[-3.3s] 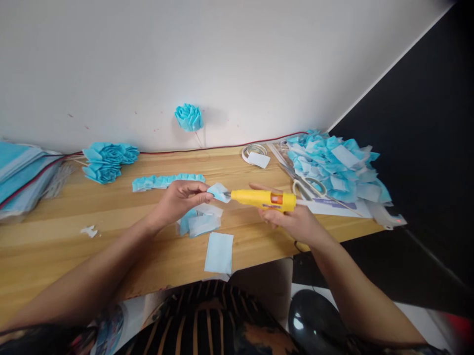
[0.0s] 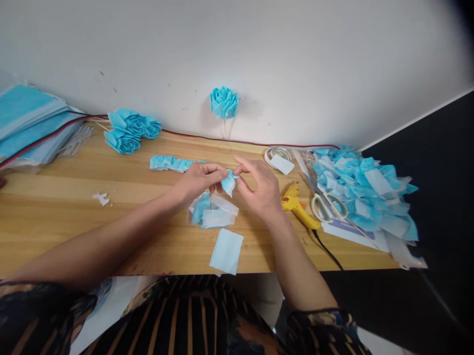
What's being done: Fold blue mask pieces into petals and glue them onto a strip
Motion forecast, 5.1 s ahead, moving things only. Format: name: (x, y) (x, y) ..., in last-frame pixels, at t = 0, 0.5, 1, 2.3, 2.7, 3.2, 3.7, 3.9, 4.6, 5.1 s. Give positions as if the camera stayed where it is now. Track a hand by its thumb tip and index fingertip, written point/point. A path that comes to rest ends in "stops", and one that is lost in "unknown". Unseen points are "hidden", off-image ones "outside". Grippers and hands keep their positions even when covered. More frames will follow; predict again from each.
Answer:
folded blue mask petal: (229, 182) (225, 183) (223, 170) (226, 169) (225, 169) (227, 169) (229, 170) (231, 166) stops
left hand: (233, 173)/(226, 184) (233, 173)/(223, 181) (224, 162)/(219, 171) (231, 165)/(224, 172) (228, 164)/(222, 173) (232, 167)/(224, 173) (235, 169)/(226, 176) (227, 159)/(224, 175) (229, 169)/(224, 172) (232, 176)/(223, 178)
right hand: (241, 176)/(229, 157) (241, 177)/(230, 155) (239, 178)/(229, 173) (232, 177)/(239, 155) (231, 177)/(229, 178) (234, 174)/(235, 175) (233, 173)/(241, 165) (237, 171)/(244, 161) (237, 172)/(242, 156) (238, 172)/(242, 155)

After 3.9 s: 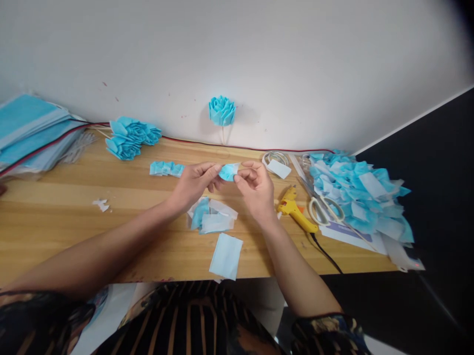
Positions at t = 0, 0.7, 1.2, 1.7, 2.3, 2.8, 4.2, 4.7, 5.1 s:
yellow hot glue gun: (296, 211) (296, 211) (296, 211) (296, 211) (293, 209) (340, 207) (306, 225) (292, 214) (291, 213)
folded blue mask petal: (229, 172) (228, 171) (229, 170) (229, 172) (232, 175) (233, 177) (239, 184) stops
left hand: (225, 165)/(223, 180) (227, 175)/(222, 177) (231, 181)/(221, 183) (227, 180)/(218, 184) (232, 182)/(222, 187) (234, 187)/(223, 190) (236, 193)/(225, 197) stops
right hand: (235, 177)/(242, 166) (235, 177)/(240, 161) (236, 177)/(240, 161) (238, 176)/(240, 156) (298, 218)/(292, 199) (325, 208)/(314, 200) (284, 230)/(289, 187) (273, 220)/(275, 186) (274, 218)/(273, 185)

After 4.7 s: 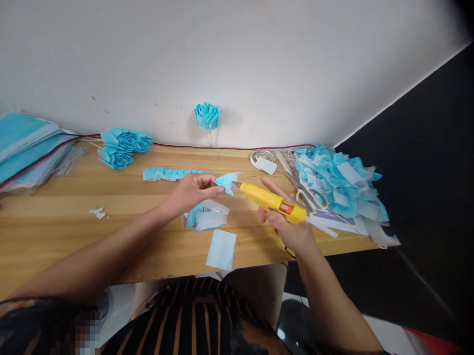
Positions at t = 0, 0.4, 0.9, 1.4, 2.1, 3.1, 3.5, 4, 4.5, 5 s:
yellow hot glue gun: (276, 203) (275, 203) (267, 207) (285, 202) stops
folded blue mask petal: (227, 182) (227, 182) (225, 177) (229, 178) (214, 193) (209, 194) stops
left hand: (225, 189)/(218, 194) (224, 189)/(215, 195) (222, 186)/(214, 191) (227, 187)/(217, 193) (211, 201)/(205, 204) (208, 200)/(201, 206) (208, 197)/(199, 203) (206, 193)/(198, 200) (206, 196)/(197, 202) (207, 192)/(197, 201)
right hand: (259, 211)/(260, 180) (260, 209)/(259, 180) (258, 209)/(262, 178) (282, 194)/(273, 176) (219, 181)/(215, 192) (213, 193)/(214, 197) (212, 190)/(217, 197) (223, 178)/(213, 190) (214, 191)/(212, 194) (214, 191)/(216, 196)

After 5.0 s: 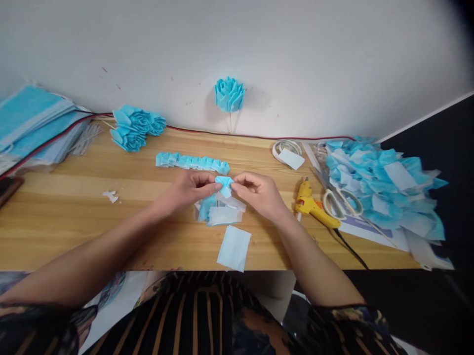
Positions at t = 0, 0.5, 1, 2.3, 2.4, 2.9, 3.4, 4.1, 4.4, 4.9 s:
folded blue mask petal: (224, 184) (224, 184) (225, 183) (221, 186) (220, 185) (221, 181) (226, 180) (221, 182) (221, 184) (228, 175)
left hand: (223, 185)/(211, 195) (221, 183)/(210, 193) (223, 183)/(209, 194) (220, 187)/(215, 189) (219, 186)/(214, 188) (221, 183)/(217, 182) (221, 173)/(220, 175) (224, 183)/(220, 184) (222, 185)/(218, 186) (227, 183)/(224, 182)
right hand: (231, 186)/(233, 191) (230, 187)/(230, 190) (230, 188)/(231, 191) (226, 191)/(230, 195) (228, 190)/(229, 193) (228, 188)/(222, 166) (231, 184)/(228, 164) (227, 188)/(223, 165) (228, 190)/(221, 166) (233, 177)/(234, 155)

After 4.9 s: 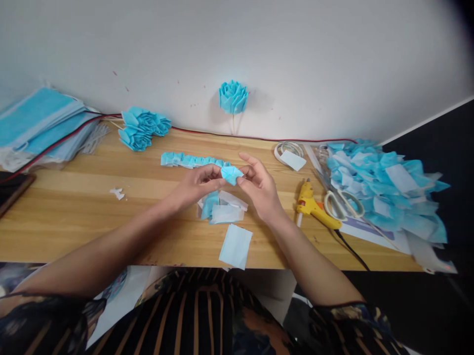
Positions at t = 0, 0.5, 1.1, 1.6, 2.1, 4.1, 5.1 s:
yellow hot glue gun: (315, 209) (315, 209) (315, 209) (315, 209) (315, 209) hidden (259, 169)
folded blue mask petal: (231, 175) (226, 172) (230, 181) (233, 177) (239, 181) (244, 179) (244, 179)
left hand: (230, 181)/(227, 181) (223, 177)/(215, 181) (224, 186)/(218, 188) (229, 184)/(225, 186) (226, 184)/(227, 184) (208, 178)/(213, 180) (212, 180)/(215, 182)
right hand: (236, 177)/(237, 155) (237, 177)/(237, 157) (231, 188)/(228, 163) (235, 180)/(233, 160) (245, 175)/(242, 160) unknown

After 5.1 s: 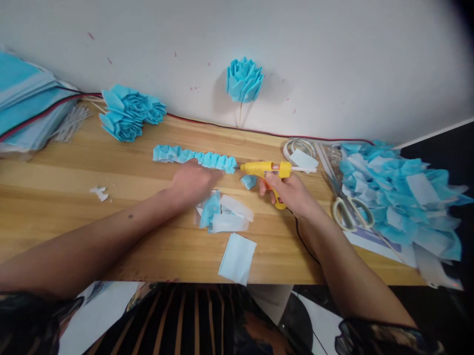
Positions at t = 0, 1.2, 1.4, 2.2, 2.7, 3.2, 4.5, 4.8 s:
yellow hot glue gun: (270, 173) (313, 191) (309, 208) (300, 212) stops
folded blue mask petal: (248, 181) (248, 181) (248, 181) (248, 181) (240, 169) (237, 168) stops
right hand: (262, 172)/(263, 191) (300, 195)/(301, 173) (307, 215)/(311, 183) (256, 173)/(252, 176) (246, 158)/(243, 163) (241, 158)/(240, 163) (246, 152)/(234, 149) (239, 157)/(230, 157)

